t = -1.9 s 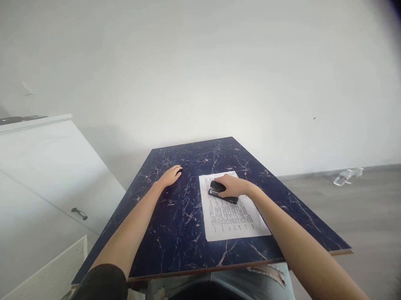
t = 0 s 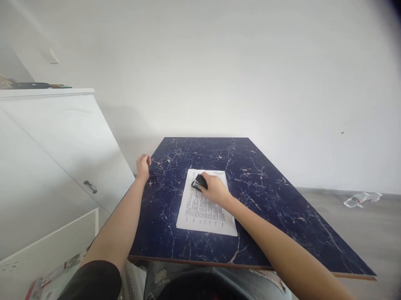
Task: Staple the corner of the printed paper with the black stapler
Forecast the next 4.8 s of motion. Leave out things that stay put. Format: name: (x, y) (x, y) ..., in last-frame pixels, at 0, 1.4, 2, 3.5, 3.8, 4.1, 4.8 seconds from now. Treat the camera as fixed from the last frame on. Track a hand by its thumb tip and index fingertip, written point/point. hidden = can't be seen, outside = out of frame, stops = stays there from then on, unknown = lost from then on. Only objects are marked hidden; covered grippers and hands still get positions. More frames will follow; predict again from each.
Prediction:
black stapler: (202, 184) (240, 174) (241, 173) (240, 174) (241, 181) (238, 186) (236, 186)
printed paper: (206, 201) (205, 188) (205, 182) (203, 180) (203, 180) (203, 180) (199, 179)
left hand: (148, 156)/(149, 159) (222, 192)/(218, 184) (223, 198)/(225, 190) (227, 203)/(225, 190) (226, 201)/(222, 188) (225, 201)/(220, 185) (224, 194)/(221, 192)
right hand: (201, 186)/(201, 180) (239, 176)/(235, 169) (238, 177)/(236, 169) (238, 176)/(235, 170) (238, 185)/(238, 182) (237, 190)/(233, 186) (235, 191)/(231, 187)

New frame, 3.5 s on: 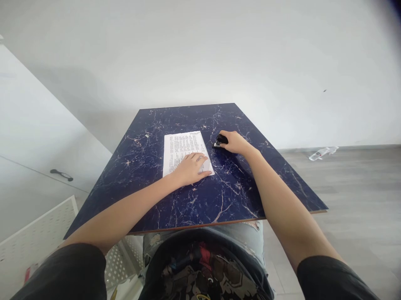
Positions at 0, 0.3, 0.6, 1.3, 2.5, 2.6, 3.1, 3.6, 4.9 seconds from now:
black stapler: (224, 142) (224, 149) (222, 153) (219, 154) stops
left hand: (210, 172)/(208, 159) (209, 170)/(205, 158) (209, 170)/(203, 155) (207, 164)/(204, 162) (206, 167)/(206, 168) (207, 167)/(206, 167) (201, 169)/(204, 169) stops
right hand: (222, 145)/(219, 139) (222, 153)/(221, 150) (220, 158)/(216, 155) (218, 159)/(214, 156) (209, 139)/(208, 150) (208, 138)/(210, 150) (205, 143)/(214, 153) (207, 141)/(216, 151) (205, 140)/(208, 150)

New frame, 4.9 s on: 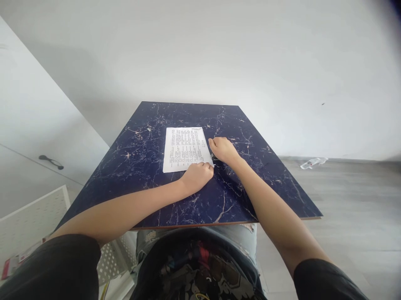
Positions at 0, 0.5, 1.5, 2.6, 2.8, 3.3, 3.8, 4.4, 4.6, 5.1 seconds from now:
black stapler: (221, 157) (222, 156) (223, 155) (236, 150) (235, 150) (204, 141) (198, 147) stops
printed paper: (187, 148) (187, 148) (187, 148) (187, 148) (191, 152) (203, 160) stops
left hand: (205, 170)/(207, 171) (205, 170)/(207, 171) (205, 170)/(206, 171) (213, 168)/(206, 160) (216, 172)/(210, 163) (223, 178)/(218, 175) (164, 129)/(167, 133) (164, 128)/(171, 131) (164, 128)/(172, 131) (165, 127)/(175, 132)
right hand: (210, 139)/(212, 149) (208, 143)/(211, 149) (209, 143)/(209, 149) (228, 141)/(232, 147) (237, 158)/(232, 146) (207, 142)/(205, 134) (205, 139)/(201, 135) (209, 143)/(204, 143) (207, 143)/(204, 143) (204, 143)/(202, 144)

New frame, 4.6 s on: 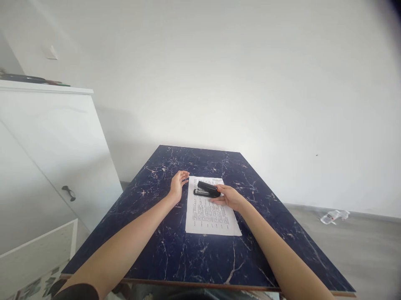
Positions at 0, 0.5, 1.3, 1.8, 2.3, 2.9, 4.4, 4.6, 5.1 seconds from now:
black stapler: (207, 190) (207, 190) (200, 182) (211, 178) (210, 185) stops
left hand: (181, 171)/(186, 173) (181, 170)/(188, 175) (181, 172)/(190, 174) (182, 171)/(182, 179) (194, 180)/(194, 180) (210, 192)/(207, 184) (168, 174)/(168, 170) (167, 175)/(170, 174) (168, 177)/(169, 178)
right hand: (216, 186)/(213, 186) (213, 186)/(212, 187) (211, 189)/(203, 185) (215, 183)/(216, 175) (212, 188)/(213, 185) (214, 186)/(214, 182) (251, 181)/(251, 181) (248, 181)/(247, 181) (241, 182)/(239, 181)

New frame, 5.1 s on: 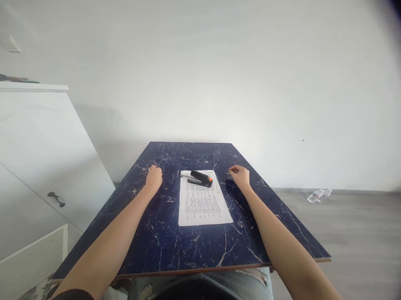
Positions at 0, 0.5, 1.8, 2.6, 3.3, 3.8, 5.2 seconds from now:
left hand: (159, 174)/(161, 175) (155, 174)/(160, 169) (187, 179)/(184, 180) (186, 176)/(183, 177) (187, 178)/(185, 179) (180, 178)/(178, 176) (181, 174)/(181, 178)
right hand: (231, 172)/(230, 172) (230, 172)/(228, 172) (227, 173)/(225, 173) (225, 174)/(223, 175) (224, 175)/(222, 175) (215, 176)/(214, 176) (208, 187)/(207, 182)

